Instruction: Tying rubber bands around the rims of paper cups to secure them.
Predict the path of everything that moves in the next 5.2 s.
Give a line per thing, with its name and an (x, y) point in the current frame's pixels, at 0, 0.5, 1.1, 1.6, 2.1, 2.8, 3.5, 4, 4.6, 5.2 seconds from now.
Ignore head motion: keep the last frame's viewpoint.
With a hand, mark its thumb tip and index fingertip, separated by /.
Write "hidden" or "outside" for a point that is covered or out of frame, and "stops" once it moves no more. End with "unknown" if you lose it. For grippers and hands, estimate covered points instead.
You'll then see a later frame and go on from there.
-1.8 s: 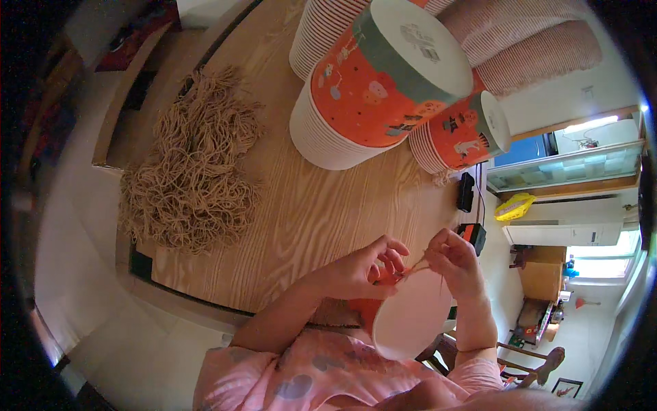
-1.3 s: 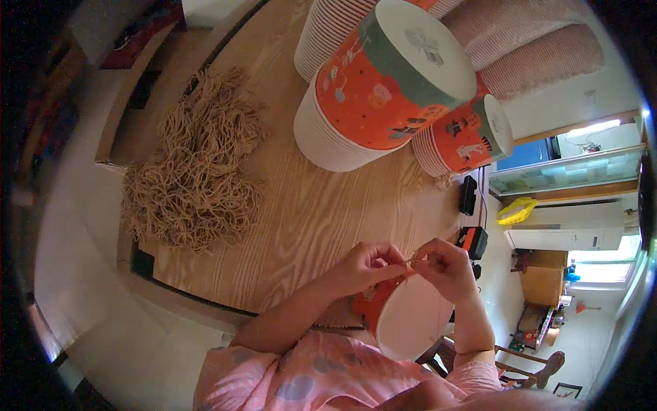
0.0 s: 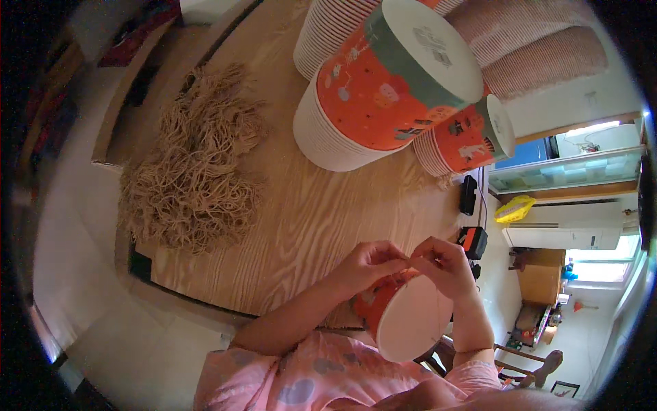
orange Halloween paper bucket: (406, 311) (404, 314) (407, 314) (411, 315) (413, 323) (410, 350) (412, 357) stops
piece of brown twine: (409, 260) (409, 261) (420, 266) (419, 273) (412, 267) (420, 332) (426, 343) stops
left hand: (405, 262)/(406, 263) (407, 266)/(407, 265) (405, 276)/(400, 278) (410, 297)/(393, 288) (408, 300)/(398, 289) (408, 348)/(404, 346) (414, 352)/(412, 347) (422, 352)/(416, 348) (416, 358)/(416, 344) (405, 358)/(406, 358)
right hand: (414, 262)/(414, 260) (415, 266)/(413, 262) (430, 261)/(432, 257) (441, 257)/(443, 253) (421, 280)/(423, 271) (423, 325)/(424, 320) (436, 339)/(440, 336) (432, 339)/(437, 336) (437, 332)/(440, 332) (435, 334)/(439, 334)

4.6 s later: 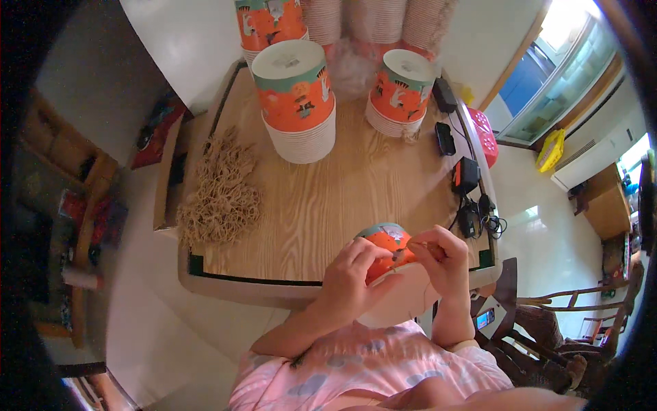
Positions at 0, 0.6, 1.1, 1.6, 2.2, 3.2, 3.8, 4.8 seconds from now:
orange Halloween paper bucket: (394, 275) (394, 277) (378, 258) (392, 237) (447, 41) (407, 72) (404, 79) (400, 78)
piece of brown twine: (400, 252) (400, 254) (405, 255) (422, 254) (461, 76) (427, 101) hidden hidden
left hand: (397, 276)/(386, 257) (389, 280)/(383, 275) (362, 265)/(369, 245) (374, 272)/(393, 256) (381, 192)/(386, 173) (393, 150)/(395, 137) stops
right hand: (412, 246)/(414, 244) (413, 249)/(416, 248) (431, 252)/(431, 241) (445, 230)/(430, 200) (494, 62)/(497, 43) (448, 85)/(444, 68) (442, 90)/(437, 76) (448, 98)/(430, 77)

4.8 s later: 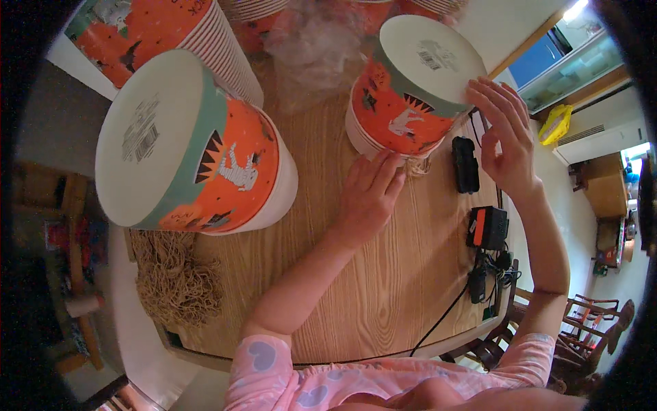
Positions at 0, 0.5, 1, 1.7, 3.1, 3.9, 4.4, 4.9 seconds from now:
orange Halloween paper bucket: (188, 147) (188, 147) (188, 147) (188, 147) (188, 147) (161, 174) (56, 94) (365, 354)
left hand: (396, 186)/(398, 175) (398, 185)/(400, 173) outside outside (309, 343)/(301, 341) (283, 247)/(275, 235) (283, 254)/(278, 241) (250, 334)/(247, 321)
right hand: (496, 129)/(474, 89) (489, 133)/(469, 93) (487, 173)/(477, 131) (414, 161)/(418, 152) (424, 152)/(438, 142) (194, 202)/(164, 178) unknown

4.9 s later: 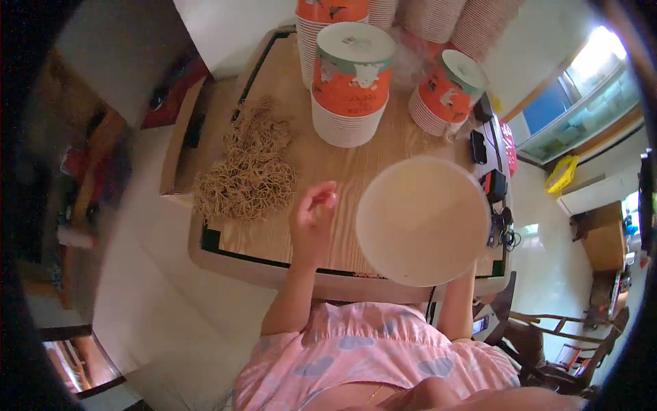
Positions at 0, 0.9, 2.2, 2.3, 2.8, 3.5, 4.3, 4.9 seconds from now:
orange Halloween paper bucket: (423, 221) (397, 227) stops
piece of brown twine: hidden hidden (264, 183) (273, 163) (418, 109) (424, 151) (456, 183) (417, 182)
left hand: (333, 198)/(333, 188) (331, 193)/(324, 187) (270, 180)/(266, 183) (272, 156)/(271, 158) (415, 115)/(407, 110) (389, 159)/(389, 154) (391, 162)/(387, 160) (408, 178)/(404, 178)
right hand: (464, 210)/(456, 197) (468, 230)/(467, 218) (480, 239)/(481, 233) (484, 235)/(484, 229) (438, 130)/(436, 92) (453, 151)/(453, 149) (475, 197)/(477, 193) (416, 187)/(420, 179)

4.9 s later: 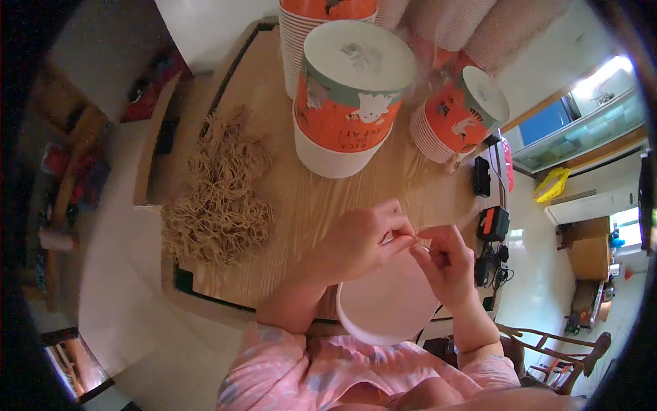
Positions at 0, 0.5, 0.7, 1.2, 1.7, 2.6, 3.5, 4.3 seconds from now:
piece of brown twine: (420, 244) (421, 225) (420, 227) (417, 229) (415, 229) (413, 229) (395, 236) (387, 233)
left hand: (411, 242)/(406, 238) (385, 228)/(388, 222) (387, 235)/(390, 228) (390, 246)/(395, 238) (391, 247)/(398, 237) (389, 250)/(392, 243) (381, 224)/(380, 225) (385, 226)/(386, 220)
right hand: (418, 247)/(423, 238) (405, 262)/(412, 259) (403, 259)/(409, 257) (403, 260)/(408, 256) (399, 259)/(403, 254) (400, 256)/(406, 254) (422, 304)/(426, 292) (386, 246)/(388, 246)

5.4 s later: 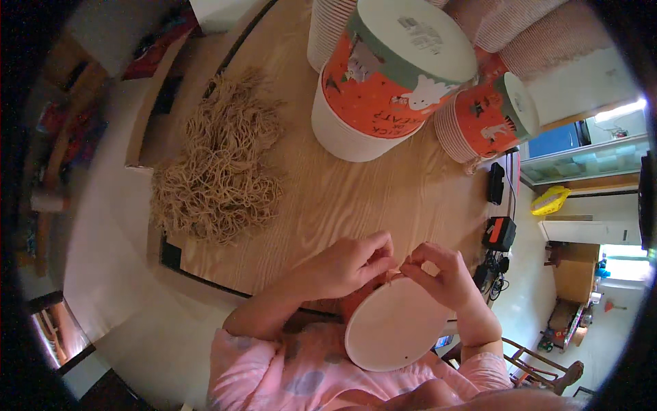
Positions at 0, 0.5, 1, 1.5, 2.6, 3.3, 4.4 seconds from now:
orange Halloween paper bucket: (393, 320) (386, 317) (404, 317) (406, 318) (412, 302) (404, 302) (401, 302)
piece of brown twine: (397, 269) (407, 255) (413, 254) (410, 257) (401, 247) (408, 250) (411, 250)
left hand: (392, 271)/(385, 263) (402, 265)/(398, 263) (399, 270)/(392, 264) (399, 269)/(391, 265) (388, 263)/(394, 252) (399, 259)/(397, 250) (404, 251)/(406, 245)
right hand: (408, 270)/(410, 266) (408, 249)/(409, 251) (424, 242)/(426, 247) (426, 259)/(423, 247) (414, 231)/(414, 231) (415, 246)/(415, 241) (418, 255)/(421, 249)

